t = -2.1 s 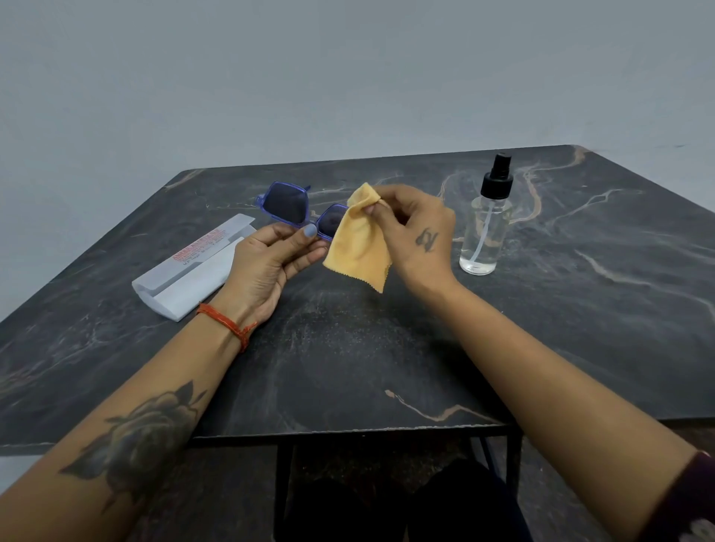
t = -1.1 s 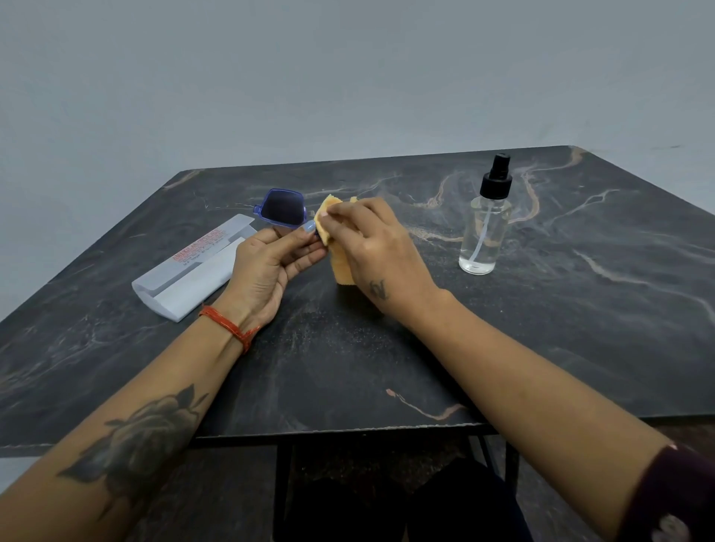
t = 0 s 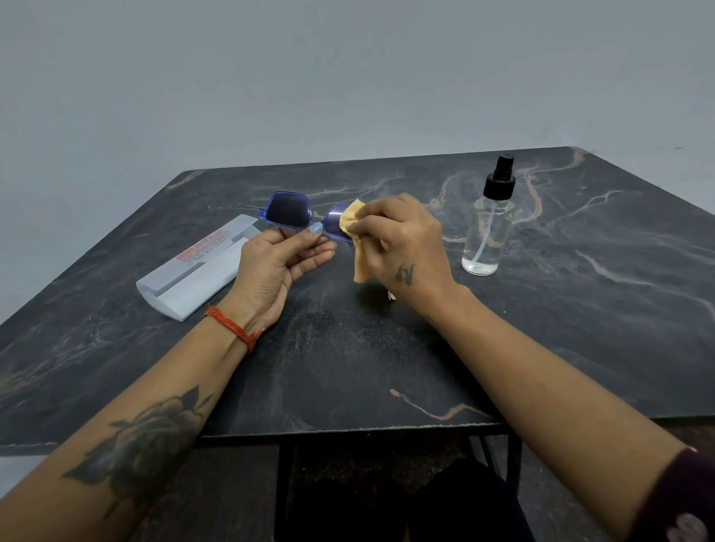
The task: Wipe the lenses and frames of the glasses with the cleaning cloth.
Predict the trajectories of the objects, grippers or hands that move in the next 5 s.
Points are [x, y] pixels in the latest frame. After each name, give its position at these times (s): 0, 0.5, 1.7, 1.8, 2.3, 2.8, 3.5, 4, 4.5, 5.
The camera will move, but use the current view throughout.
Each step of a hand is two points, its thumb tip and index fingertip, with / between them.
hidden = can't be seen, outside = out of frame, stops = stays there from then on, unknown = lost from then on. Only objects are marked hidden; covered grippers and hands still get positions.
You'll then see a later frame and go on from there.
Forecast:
yellow cleaning cloth: [356, 239] [339, 243] [359, 231] [360, 234] [340, 223] [349, 204] [337, 209] [333, 215] [341, 221] [350, 221]
right hand: [363, 228]/[357, 226] [344, 239]/[332, 228] [376, 231]/[356, 219] [373, 228]/[354, 209] [365, 239]/[337, 230] [372, 233]/[347, 204] [359, 236]/[336, 213] [355, 248]/[330, 216] [364, 227]/[342, 230] [379, 237]/[357, 236]

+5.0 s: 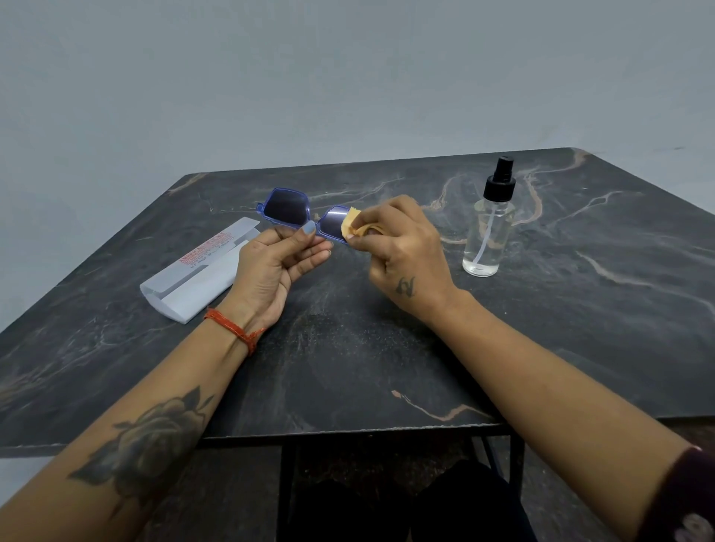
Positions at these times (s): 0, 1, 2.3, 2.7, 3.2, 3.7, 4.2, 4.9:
yellow cleaning cloth: [352, 224] [360, 213] [347, 233] [334, 225] [348, 206] [340, 229] [347, 211] [341, 228]
right hand: [380, 239]/[358, 238] [379, 229]/[359, 214] [372, 244]/[355, 244] [366, 232]/[342, 234] [365, 229]/[352, 210] [362, 249]/[343, 238] [365, 231]/[350, 212] [363, 246]/[346, 236]

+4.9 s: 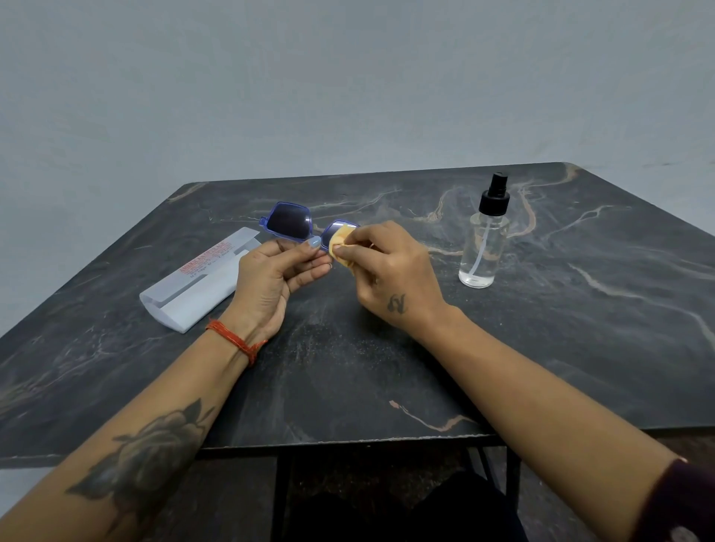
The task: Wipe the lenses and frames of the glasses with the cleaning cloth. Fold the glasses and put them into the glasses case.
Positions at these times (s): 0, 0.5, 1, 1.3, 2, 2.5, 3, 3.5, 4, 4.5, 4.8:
blue sunglasses: [316, 229] [314, 227] [316, 228] [316, 228] [336, 243] [333, 252] [342, 260] [347, 260] [347, 254] [354, 277] [357, 280]
yellow cleaning cloth: [340, 239] [373, 250] [335, 337] [357, 324] stops
left hand: [312, 243]/[314, 243] [313, 242]/[312, 241] [316, 242]/[316, 239] [316, 242]/[316, 237] [292, 218]/[310, 226] [280, 228]/[281, 212] [299, 251]/[310, 236] [308, 258]/[313, 238] [310, 268]/[315, 258] [315, 289]/[321, 284] [324, 293]/[323, 288]
right hand: [361, 258]/[345, 248] [384, 230]/[363, 225] [364, 333]/[330, 336] [393, 241]/[377, 233] [382, 234]/[387, 223] [377, 239]/[371, 216] [383, 245]/[367, 230] [396, 253]/[368, 241] [379, 261]/[372, 254] [388, 280]/[385, 283] [383, 286]/[377, 281]

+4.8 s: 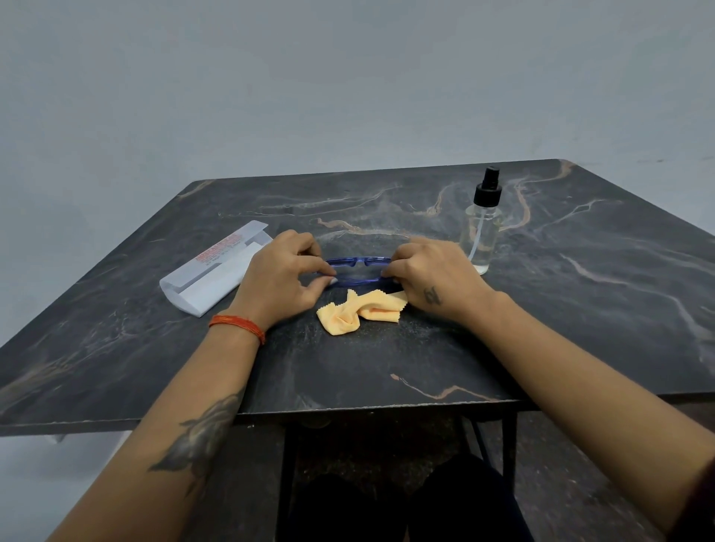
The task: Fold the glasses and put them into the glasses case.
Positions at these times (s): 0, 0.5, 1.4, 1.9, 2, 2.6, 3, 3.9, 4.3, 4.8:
yellow cleaning cloth: [360, 308] [358, 308] [354, 277] [348, 316] [350, 318] [346, 289] [348, 299] [349, 318] [345, 299] [348, 313]
left hand: [329, 281]/[328, 276] [342, 258]/[345, 250] [331, 256]/[326, 256] [305, 337]/[323, 331] [308, 341]/[322, 330] [292, 277]/[290, 263] [304, 309]/[308, 281] [299, 335]/[301, 328] [289, 304]/[296, 296] [292, 335]/[294, 326]
right hand: [384, 273]/[379, 269] [371, 306]/[374, 281] [379, 255]/[375, 261] [390, 321]/[378, 312] [390, 326]/[380, 313] [398, 249]/[400, 237] [389, 292]/[380, 276] [398, 318]/[390, 313] [391, 283]/[392, 281] [400, 313]/[390, 305]

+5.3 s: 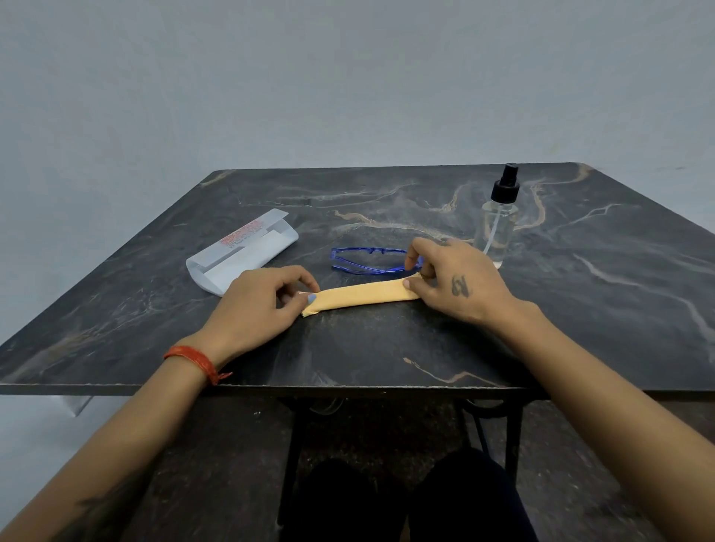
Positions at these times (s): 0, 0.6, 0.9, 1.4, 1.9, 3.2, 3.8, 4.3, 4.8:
yellow cleaning cloth: [361, 295] [354, 296] [332, 272] [237, 243] [221, 246] [219, 233] [212, 253] [179, 255] [221, 228]
translucent white glasses case: [242, 253] [242, 253] [242, 253] [242, 253] [242, 253] [227, 253] [231, 249] [232, 249] [241, 241]
left hand: [312, 297]/[319, 295] [317, 307]/[324, 299] [289, 287]/[296, 274] [225, 266]/[224, 255] [224, 267]/[220, 261] [196, 240]/[204, 246] [196, 241]/[206, 242] [202, 243]/[209, 240] [203, 244]/[210, 238]
right hand: [403, 277]/[409, 263] [399, 288]/[395, 283] [392, 249]/[383, 246] [306, 209]/[302, 211] [294, 219]/[287, 223] [280, 213]/[271, 205] [282, 224]/[275, 224] [247, 260]/[230, 253] [226, 285]/[224, 268]

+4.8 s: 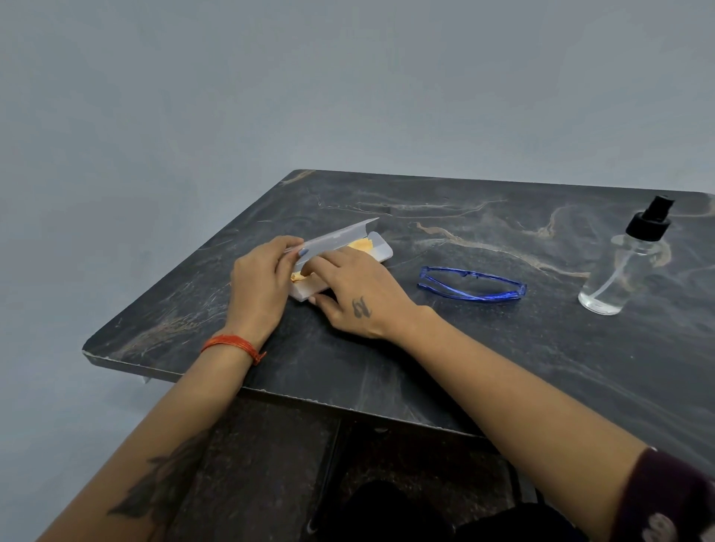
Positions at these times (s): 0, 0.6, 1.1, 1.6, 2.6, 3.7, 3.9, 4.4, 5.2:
blue sunglasses: [473, 283] [473, 283] [473, 283] [473, 283] [458, 279] [371, 233] [368, 239] [374, 242] [365, 253]
yellow cleaning cloth: [353, 247] [355, 255] [327, 280] [363, 279] stops
translucent white glasses case: [334, 249] [335, 249] [334, 256] [334, 259] [353, 262] [358, 270] stops
left hand: [295, 247]/[301, 241] [284, 233]/[285, 249] [290, 232]/[290, 247] [296, 234]/[295, 248] [308, 238]/[306, 246] [308, 238]/[313, 244] stops
right hand: [313, 292]/[312, 274] [311, 297]/[298, 286] [334, 267]/[351, 268] [341, 257]/[350, 235] [462, 280]/[458, 280] [381, 246]/[378, 228] [378, 250]/[377, 227] [397, 244]/[400, 219] [400, 243]/[392, 236]

